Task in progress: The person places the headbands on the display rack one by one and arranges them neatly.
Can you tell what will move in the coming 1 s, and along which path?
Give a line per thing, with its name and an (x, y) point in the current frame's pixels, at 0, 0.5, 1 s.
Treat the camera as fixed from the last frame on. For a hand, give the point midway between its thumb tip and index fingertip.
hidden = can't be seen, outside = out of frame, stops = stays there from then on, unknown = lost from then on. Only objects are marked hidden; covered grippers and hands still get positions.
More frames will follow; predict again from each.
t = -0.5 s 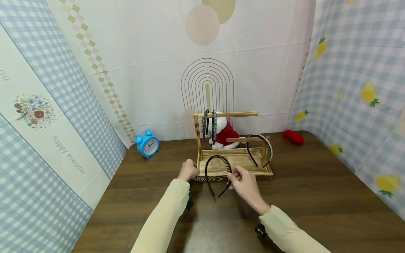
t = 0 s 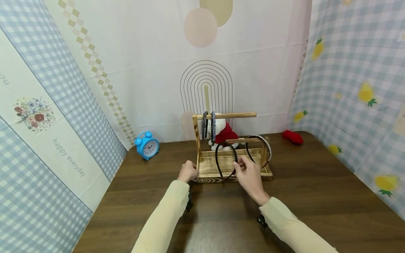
black toothed headband: (226, 160) (229, 153) (237, 152)

